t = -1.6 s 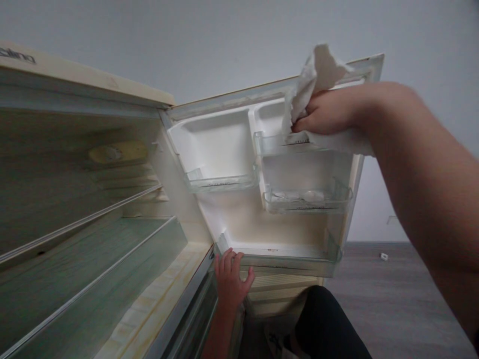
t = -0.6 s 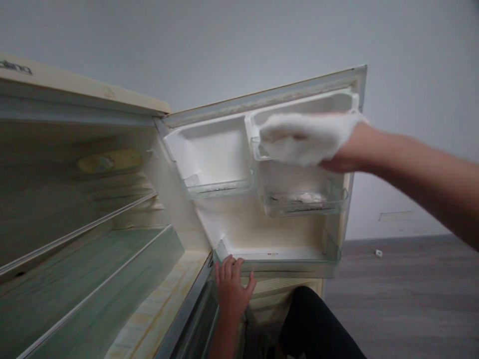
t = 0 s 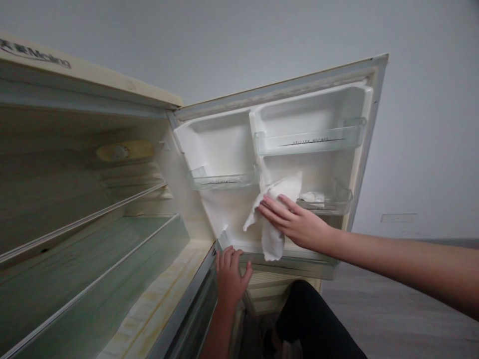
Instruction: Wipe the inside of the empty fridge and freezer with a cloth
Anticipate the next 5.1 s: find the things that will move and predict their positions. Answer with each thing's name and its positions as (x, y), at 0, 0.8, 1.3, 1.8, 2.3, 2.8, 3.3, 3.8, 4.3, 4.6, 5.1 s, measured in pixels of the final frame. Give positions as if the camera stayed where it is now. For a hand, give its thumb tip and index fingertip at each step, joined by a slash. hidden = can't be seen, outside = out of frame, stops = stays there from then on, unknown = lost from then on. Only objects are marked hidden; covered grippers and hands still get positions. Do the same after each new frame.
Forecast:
white cleaning cloth: (275, 207) (278, 200) (328, 199) (385, 248) (328, 223) (316, 221) (304, 220) (293, 218) (319, 216) (301, 201) (267, 188)
fridge door with clear shelves: (269, 177) (270, 177) (271, 175) (273, 175) (275, 176) stops
right hand: (281, 226)/(263, 220) (270, 213)/(259, 203) (324, 214)/(311, 199) (354, 225)/(314, 209) (307, 201)/(301, 188) unknown

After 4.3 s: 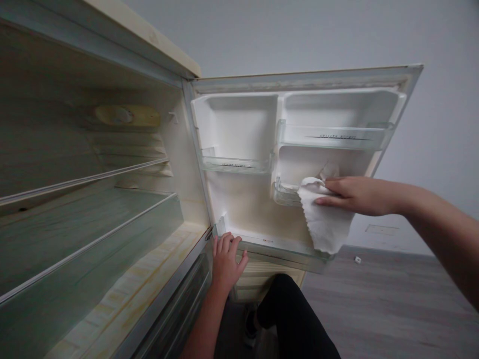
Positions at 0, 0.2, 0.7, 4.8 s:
white cleaning cloth: (326, 211) (310, 195) (276, 179) (236, 329)
left hand: (243, 251)/(242, 240) (243, 251)/(242, 240) (243, 250)/(242, 240) (275, 343)/(274, 327)
right hand: (317, 200)/(329, 204) (311, 170)/(319, 184) (279, 163)/(280, 168) unknown

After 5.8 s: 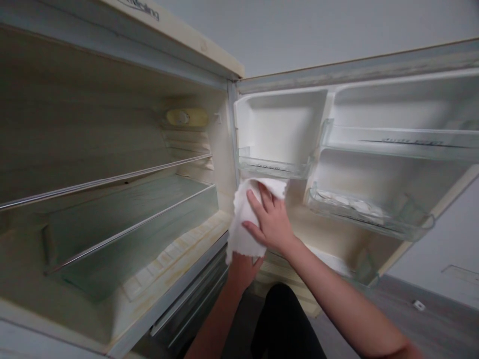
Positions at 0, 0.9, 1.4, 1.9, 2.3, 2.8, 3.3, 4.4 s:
white cleaning cloth: (251, 214) (279, 216) (265, 222) (302, 230) (337, 242) (276, 229) (280, 231) (294, 222)
right hand: (244, 224)/(246, 196) (277, 210)/(267, 192) (261, 216)/(252, 205) (312, 221)/(289, 213) (350, 235)/(322, 222) (273, 221)/(264, 217) (277, 234)/(269, 231) (300, 225)/(285, 212)

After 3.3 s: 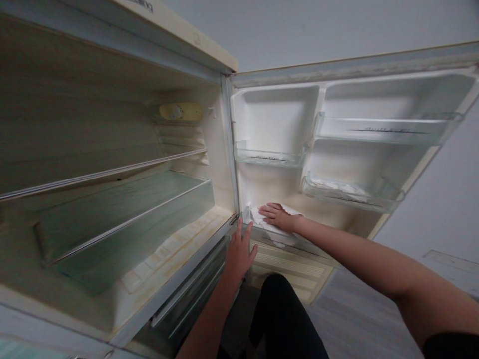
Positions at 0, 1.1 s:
white cleaning cloth: (275, 221) (288, 211)
right hand: (272, 224)/(265, 222) (294, 213)/(280, 202)

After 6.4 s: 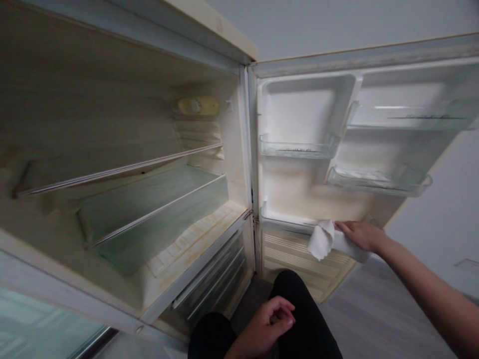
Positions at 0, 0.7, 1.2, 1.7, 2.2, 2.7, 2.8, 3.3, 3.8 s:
white cleaning cloth: (329, 239) (267, 221) (267, 215) (321, 237) (351, 254) (362, 255) (368, 254) (365, 253) (301, 240)
fridge door with clear shelves: (341, 155) (341, 155) (341, 155) (336, 148) stops
left hand: (294, 321)/(295, 312) (312, 319)/(311, 310) (293, 260)/(294, 259) (284, 216)/(278, 221) (285, 215)/(280, 220) (285, 216)/(282, 217) (286, 216)/(283, 217) (287, 218)/(284, 220) (289, 219)/(285, 220)
right hand: (334, 225)/(339, 235) (267, 227)/(273, 221) (268, 224)/(267, 219) (334, 238)/(335, 233) (351, 258)/(358, 240) (360, 246)/(356, 238) (378, 242)/(372, 234) (360, 238)/(360, 228) (299, 229)/(296, 218)

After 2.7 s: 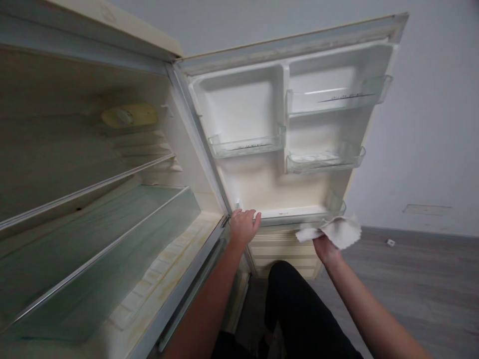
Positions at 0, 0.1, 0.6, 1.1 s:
white cleaning cloth: (333, 231) (338, 228) (336, 228) (280, 234)
right hand: (330, 224)/(326, 217) (343, 215)/(337, 209) (329, 216)/(327, 206) (276, 223)/(270, 213)

